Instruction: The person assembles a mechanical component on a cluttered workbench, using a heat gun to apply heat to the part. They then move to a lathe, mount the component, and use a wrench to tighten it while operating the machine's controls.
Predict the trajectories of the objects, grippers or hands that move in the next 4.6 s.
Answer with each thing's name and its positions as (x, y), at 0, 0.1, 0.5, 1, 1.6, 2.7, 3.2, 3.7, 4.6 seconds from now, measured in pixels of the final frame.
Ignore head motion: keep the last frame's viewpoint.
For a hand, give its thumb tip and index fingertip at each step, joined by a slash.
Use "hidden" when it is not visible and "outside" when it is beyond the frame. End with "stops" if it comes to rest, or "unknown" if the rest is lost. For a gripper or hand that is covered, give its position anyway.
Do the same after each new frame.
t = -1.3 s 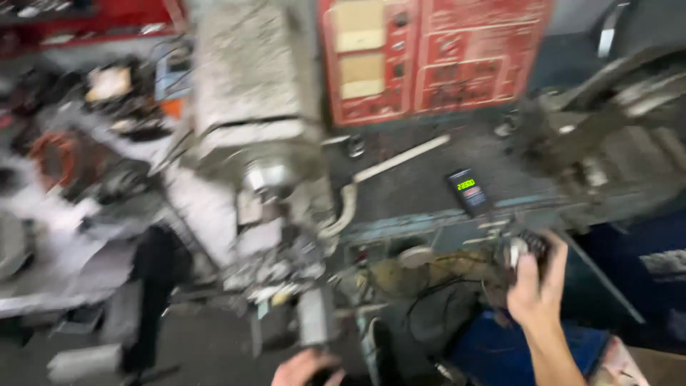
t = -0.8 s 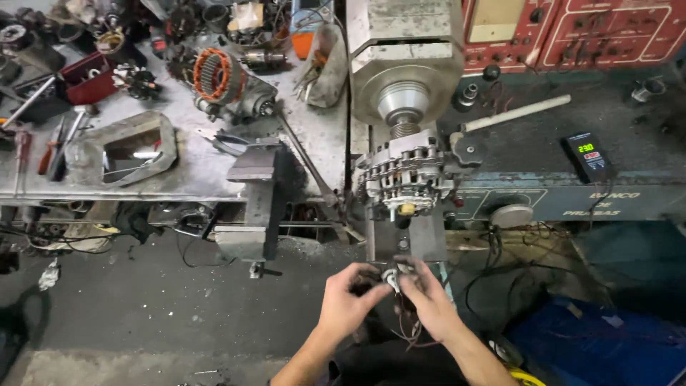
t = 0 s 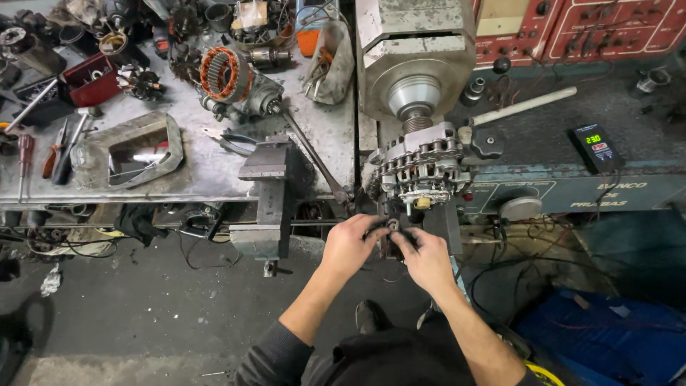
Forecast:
black and silver regulator with wires: (394, 228) (395, 228) (396, 224) (394, 240) (396, 227) (398, 227) (398, 226) (409, 233) (418, 239)
small dark metal component: (374, 228) (374, 227) (375, 225) (369, 246) (375, 229) (352, 230) (361, 232) (386, 230) (392, 208)
left hand: (384, 230)/(379, 218) (384, 229)/(378, 217) (384, 228)/(378, 217) (385, 249)/(377, 232) (383, 232)/(380, 221) (366, 237)/(349, 210) (365, 239)/(361, 224) (377, 235)/(392, 217) (388, 216)/(393, 197)
right hand: (395, 236)/(400, 234) (395, 233)/(401, 232) (398, 232)/(405, 231) (403, 250)/(404, 240) (403, 237)/(404, 229) (378, 230)/(407, 234) (390, 235)/(399, 222) (397, 245)/(409, 231) (416, 248)/(423, 238)

